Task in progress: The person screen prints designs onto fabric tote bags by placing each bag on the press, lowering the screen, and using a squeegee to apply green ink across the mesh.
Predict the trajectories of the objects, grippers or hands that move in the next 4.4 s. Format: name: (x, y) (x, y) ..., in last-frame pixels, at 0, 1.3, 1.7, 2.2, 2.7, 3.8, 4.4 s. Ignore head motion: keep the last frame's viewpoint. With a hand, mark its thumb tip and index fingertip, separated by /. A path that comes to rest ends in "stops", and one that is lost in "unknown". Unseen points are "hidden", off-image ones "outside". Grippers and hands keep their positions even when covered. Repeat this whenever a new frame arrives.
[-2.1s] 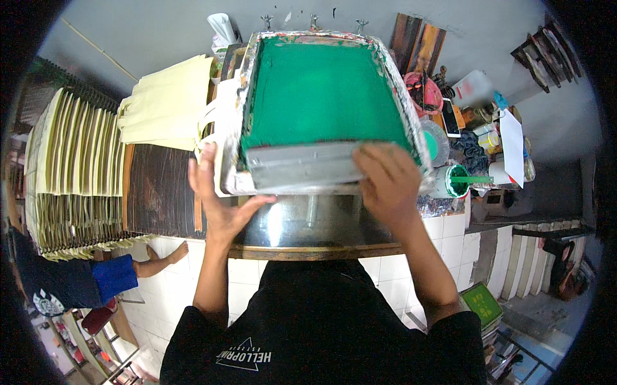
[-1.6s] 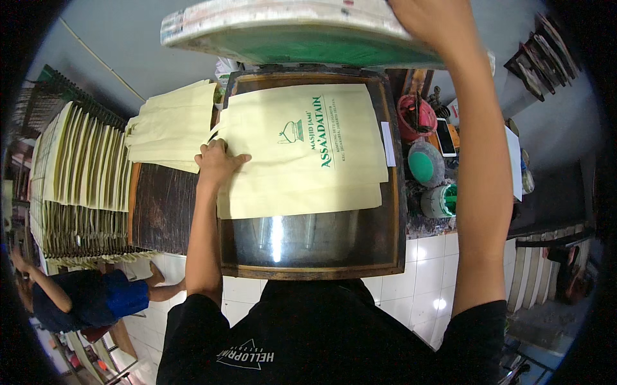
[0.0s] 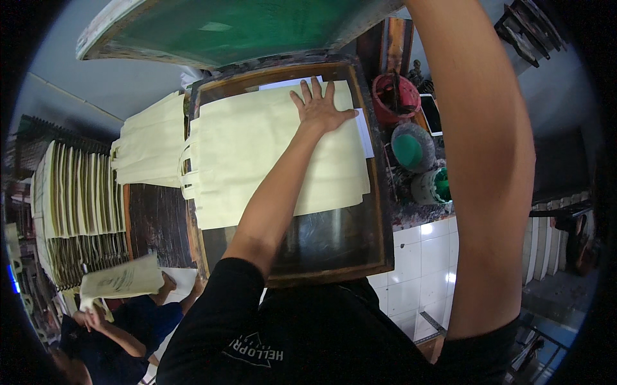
metal squeegee: hidden hidden (269, 185) (288, 194) (278, 133) (264, 93) (263, 81)
printing screen with green ink: (246, 24) (267, 30) (285, 134) (288, 136) (291, 138) (281, 142) (281, 142)
cream tote bag: (275, 149) (278, 146) (201, 167) stops
left hand: (357, 114)/(329, 83) (359, 106)/(322, 71) (278, 233)/(287, 236) (286, 232)/(292, 241) (287, 240)/(293, 243) (243, 105)/(242, 96) (242, 88)/(240, 80)
right hand: outside outside (309, 189)/(303, 176) (322, 194)/(324, 187) (307, 133)/(303, 125) (280, 94)/(289, 80) (277, 87)/(298, 72)

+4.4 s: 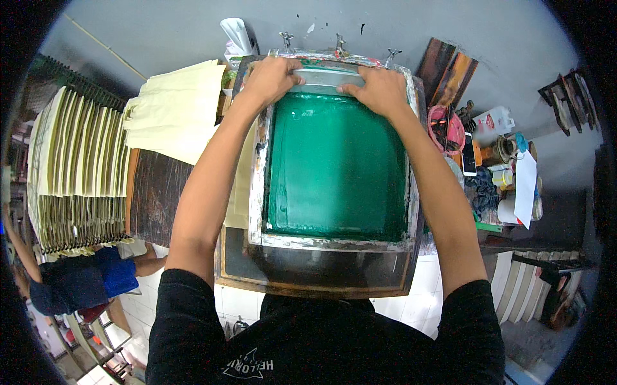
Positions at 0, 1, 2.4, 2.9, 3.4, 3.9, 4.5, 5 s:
metal squeegee: (326, 78) (324, 219) hidden hidden hidden hidden (364, 91) (335, 196)
printing screen with green ink: (335, 154) (335, 154) (365, 22) (362, 13) (365, 14) (371, 16) (336, 130) (336, 147)
cream tote bag: (241, 178) (241, 178) (221, 195) (151, 254) (151, 254) (151, 254) hidden hidden
cream tote bag: hidden hidden (333, 167) (315, 157) (318, 155) (287, 155) (238, 155) (238, 155)
left hand: (302, 80)/(300, 70) (294, 225)/(291, 211) (285, 144)/(270, 120) (372, 112)/(368, 100) (402, 142)/(393, 108) unknown
right hand: (340, 90)/(363, 80) (342, 222)/(364, 216) unknown

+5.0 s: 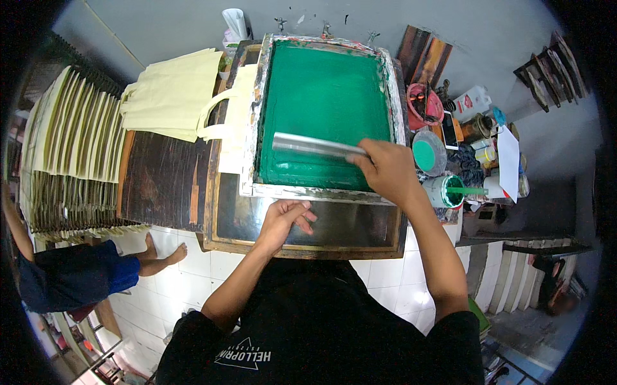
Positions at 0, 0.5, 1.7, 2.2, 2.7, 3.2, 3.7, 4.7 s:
metal squeegee: (326, 148) (316, 114) (318, 98) (314, 175) (326, 121) hidden hidden hidden
printing screen with green ink: (325, 114) (327, 115) (327, 116) (327, 116) (334, 88) (346, 6) (347, 3) (337, 4)
cream tote bag: (236, 120) (236, 120) (236, 120) (236, 120) (236, 120) (304, 118) (225, 128) (146, 212)
left hand: (308, 203)/(312, 214) (307, 209)/(311, 215) (299, 98)/(295, 90) (290, 182)/(289, 166) (273, 165)/(192, 109) (238, 134)/(219, 122) (244, 103)/(228, 88) (392, 121)/(380, 87)
right hand: (353, 162)/(362, 157) (339, 121)/(348, 117) (328, 108)/(350, 100) (331, 182)/(349, 175) (384, 142)/(386, 123) outside outside outside

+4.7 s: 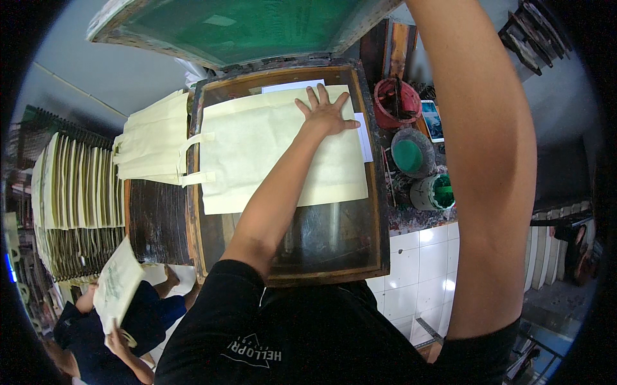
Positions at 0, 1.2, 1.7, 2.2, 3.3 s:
metal squeegee: hidden (294, 214) (274, 93) (264, 83) (258, 82)
printing screen with green ink: (255, 27) (293, 139) (294, 146) (277, 149) (263, 151)
cream tote bag: (281, 151) (202, 153) (202, 153) hidden hidden
left hand: (360, 127)/(343, 93) (275, 235)/(280, 241) (261, 243)/(273, 242) (251, 244)/(260, 253) (240, 252)/(247, 264)
right hand: outside (306, 219)/(303, 213) (285, 99)/(284, 96) (268, 89)/(267, 87) (250, 87)/(249, 86)

